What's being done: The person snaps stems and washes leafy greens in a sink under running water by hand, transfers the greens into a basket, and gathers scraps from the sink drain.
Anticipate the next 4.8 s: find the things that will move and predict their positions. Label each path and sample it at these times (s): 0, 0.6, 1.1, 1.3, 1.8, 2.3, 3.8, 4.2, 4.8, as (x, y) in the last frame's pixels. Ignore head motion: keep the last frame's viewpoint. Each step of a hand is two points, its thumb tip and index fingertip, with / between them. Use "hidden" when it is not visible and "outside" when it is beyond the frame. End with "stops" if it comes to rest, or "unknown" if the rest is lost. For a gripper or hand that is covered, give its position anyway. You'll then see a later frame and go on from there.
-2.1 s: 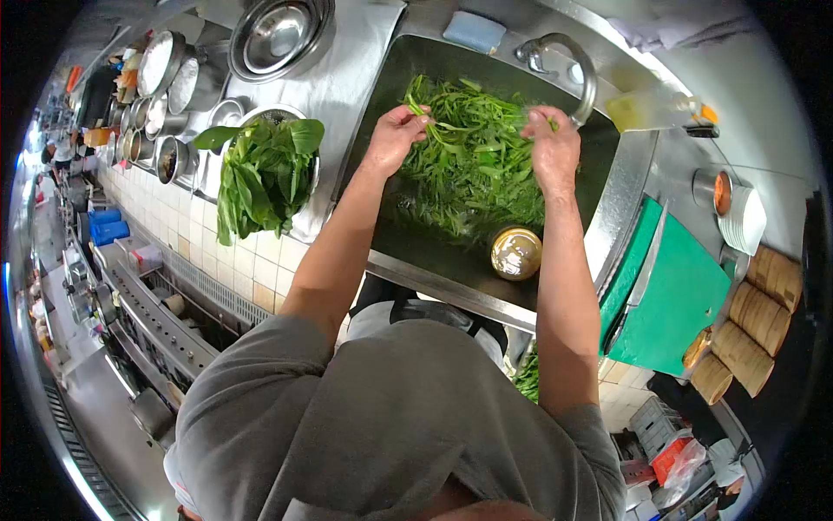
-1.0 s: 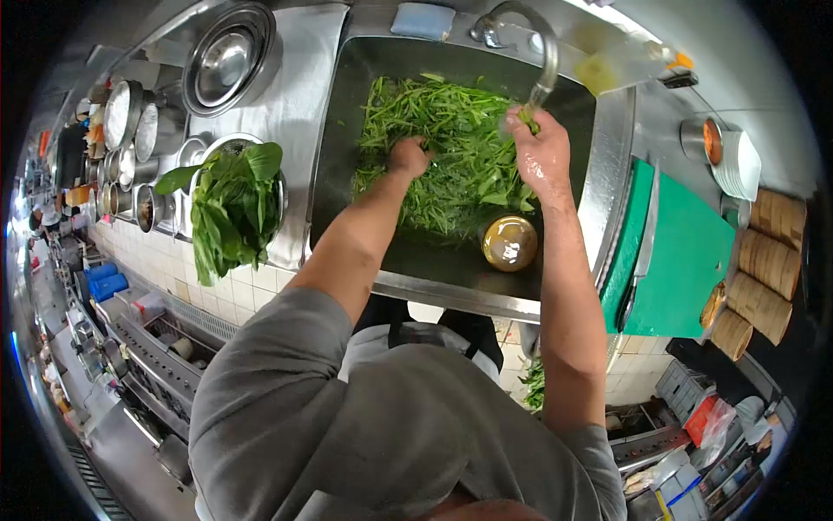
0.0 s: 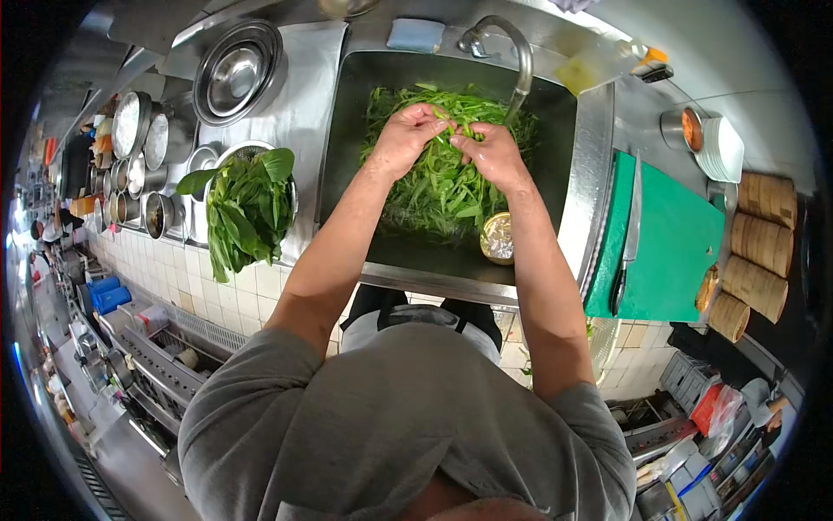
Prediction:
bunch of leafy green stems: (462, 146) (526, 141) (516, 182) (504, 175) (492, 112) (616, 303) (562, 339) hidden hidden
left hand: (442, 117)/(443, 113) (422, 104)/(408, 97) (440, 159)/(439, 163) (410, 131)/(407, 131) (417, 118)/(412, 119) (525, 121)/(515, 128) (527, 104)/(529, 112) (419, 187)/(410, 192) (441, 184)/(443, 178)
right hand: (457, 132)/(461, 138) (491, 120)/(502, 109) (516, 155)/(518, 149) (506, 148)/(506, 145) (478, 96)/(494, 97) (652, 312)/(653, 315) (555, 341)/(571, 347) (579, 386)/(584, 395) (518, 126)/(511, 138)

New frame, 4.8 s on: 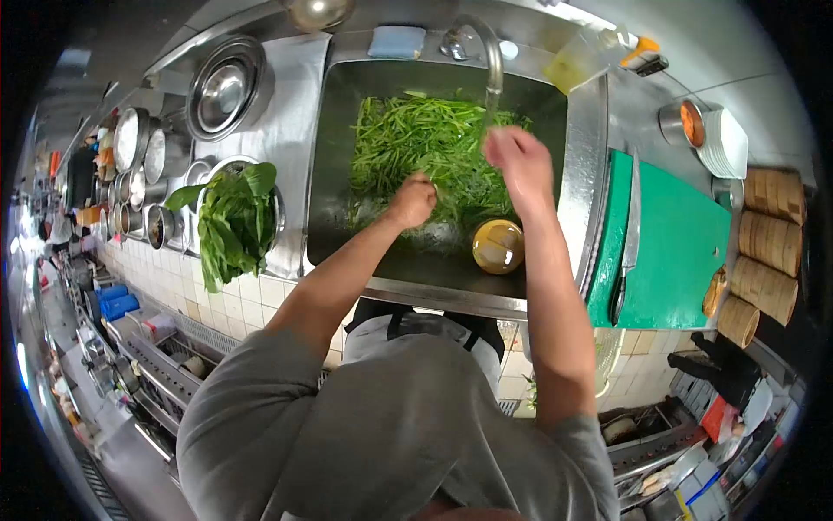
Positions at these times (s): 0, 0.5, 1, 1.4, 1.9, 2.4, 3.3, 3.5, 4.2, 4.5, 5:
bunch of leafy green stems: hidden (422, 145) (489, 169) (481, 178) (467, 147) (440, 168) (474, 157) (462, 155) (469, 178) (448, 160) (462, 150)
left hand: (431, 193)/(433, 187) (408, 129)/(416, 139) (491, 165)/(485, 164) (432, 129)/(442, 132) (426, 179)/(427, 174) (428, 159)/(430, 152) (418, 175)/(411, 171) (405, 223)/(406, 207) (384, 208)/(380, 208) (391, 181)/(400, 165) (413, 142)/(419, 146)
right hand: (496, 128)/(490, 141) (432, 142)/(432, 136) (497, 170)/(500, 165) (502, 151)/(497, 150) (462, 116)/(462, 116) (439, 159)/(440, 148) (483, 123)/(479, 122) (453, 136)/(452, 131) (464, 173)/(470, 163) (450, 149)/(448, 143) (445, 132)/(448, 131)

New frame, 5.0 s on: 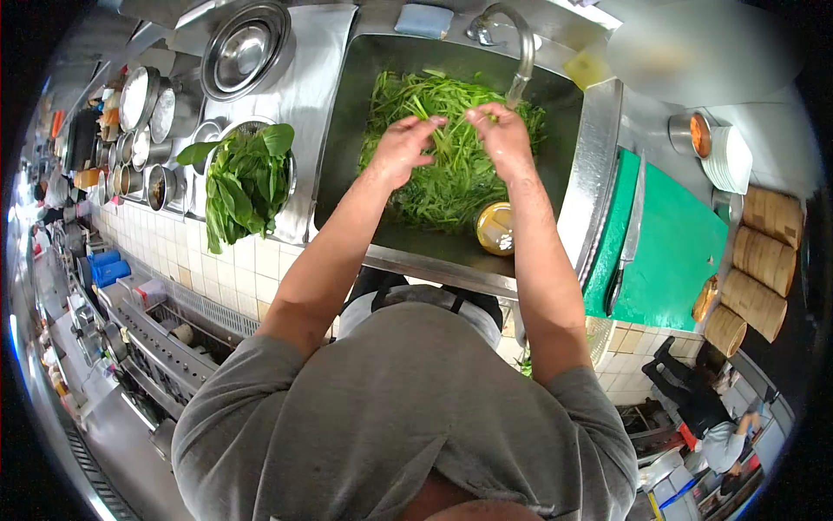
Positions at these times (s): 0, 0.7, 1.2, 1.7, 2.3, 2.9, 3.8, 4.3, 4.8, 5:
bunch of leafy green stems: (482, 130) (507, 120) (462, 113) (549, 152) (551, 206) (462, 131) (482, 137) (523, 158) (520, 193) (505, 146)
left hand: (436, 117)/(440, 122) (445, 79)/(442, 80) (444, 85)/(451, 87) (501, 92)/(493, 79) (440, 148)/(427, 145) (414, 146)/(433, 124) (460, 104)/(456, 92) (515, 88)/(510, 86) (420, 176)/(413, 173) (423, 163)/(419, 158)
right hand: (468, 111)/(470, 111) (510, 92)/(505, 97) (449, 102)/(454, 101) (560, 119)/(556, 120) (557, 167)/(554, 166) (433, 107)/(433, 104) (464, 117)/(469, 116) (552, 128)/(544, 125) (536, 158)/(530, 158) (501, 111)/(501, 112)

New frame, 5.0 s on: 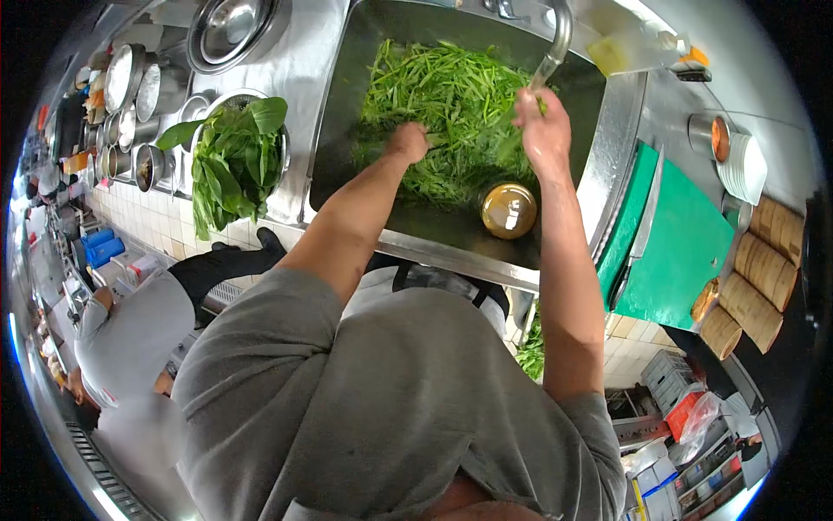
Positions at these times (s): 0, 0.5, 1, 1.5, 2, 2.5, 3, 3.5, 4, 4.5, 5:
bunch of leafy green stems: (523, 130) (511, 106) (494, 151) (535, 186) (504, 90) (515, 127) (529, 155) (510, 95) (514, 72) (574, 202) (545, 414)
left hand: (428, 137)/(424, 132) (420, 154)/(416, 154) (447, 122)/(436, 112) (443, 124)/(434, 111) (410, 129)/(403, 111) (506, 121)/(507, 115) (405, 137)/(412, 133) (418, 129)/(430, 115) (442, 130)/(442, 114) (436, 89)/(437, 76) (583, 87)/(563, 95)
right hand: (521, 91)/(521, 93) (507, 70)/(504, 72) (485, 146)/(485, 136) (527, 165)/(527, 160) (493, 61)/(490, 59) (516, 120)/(512, 102) (538, 133)/(541, 121) (514, 63)/(518, 60) (510, 54)/(523, 61) (609, 184)/(597, 189) (552, 422)/(546, 414)

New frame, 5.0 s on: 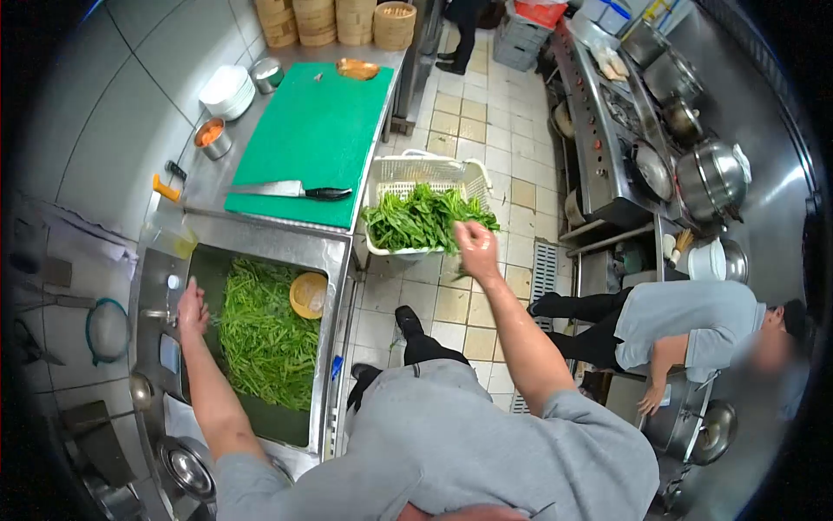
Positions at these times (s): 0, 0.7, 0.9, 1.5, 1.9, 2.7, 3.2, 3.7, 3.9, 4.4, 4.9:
bunch of leafy green stems: (453, 232) (427, 239) (345, 251) (207, 338) (228, 282) (244, 286) (289, 265) (463, 219) (502, 227) (498, 239) (468, 217)
left hand: (189, 279)/(197, 291) (254, 381)/(255, 381) (255, 358)/(257, 364) (198, 350)/(204, 354) (226, 294)/(228, 298) (232, 369)/(215, 370) (210, 296)/(204, 292) (180, 288)/(163, 292) (187, 292)/(164, 301) (241, 290)/(239, 281) (199, 302)/(191, 298)
right hand: (457, 221)/(458, 227) (420, 205)/(431, 205) (326, 220)/(334, 226) (196, 341)/(195, 333) (224, 285)/(225, 277) (231, 269)/(228, 270) (277, 236)/(266, 227) (466, 179)/(471, 176) (500, 187)/(506, 186) (499, 203)/(507, 202) (474, 179)/(477, 174)

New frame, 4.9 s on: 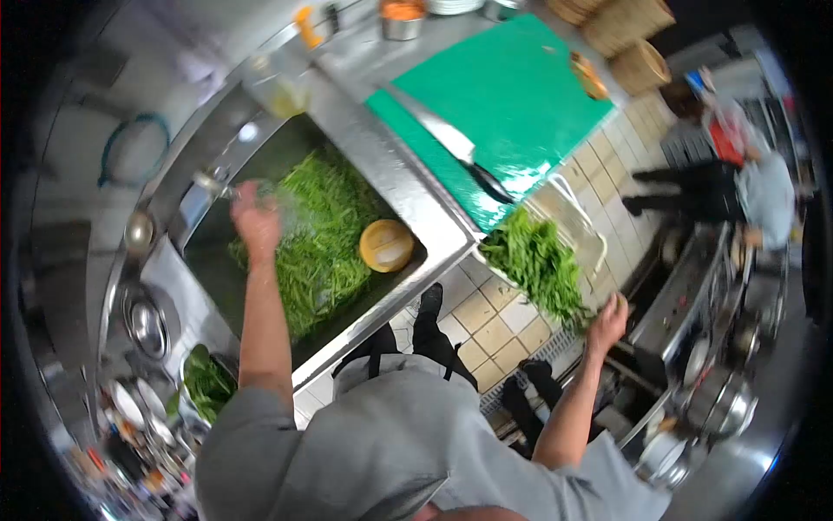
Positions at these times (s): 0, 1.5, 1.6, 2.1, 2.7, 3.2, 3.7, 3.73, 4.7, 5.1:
white plastic basket: (544, 245) (541, 243) (539, 240) (536, 238) (619, 238) (705, 245) (728, 278) (729, 279) (734, 291) (734, 291)
left hand: (268, 191)/(260, 180) (511, 265)/(493, 278) (510, 261)/(496, 274) (510, 261)/(516, 260) (597, 261)/(601, 261) (696, 253)/(698, 253) (722, 285)/(719, 283) (723, 287)/(720, 285) (711, 266)/(704, 262) (668, 304)/(665, 292)
right hand: (615, 294)/(618, 288) (560, 431)/(562, 426) (549, 429)/(551, 424) (446, 463)/(438, 464) (531, 428)/(527, 427) (547, 415)/(542, 416) (608, 381)/(603, 380) (604, 380)/(599, 379) (648, 369)/(648, 366) (636, 368)/(635, 363)

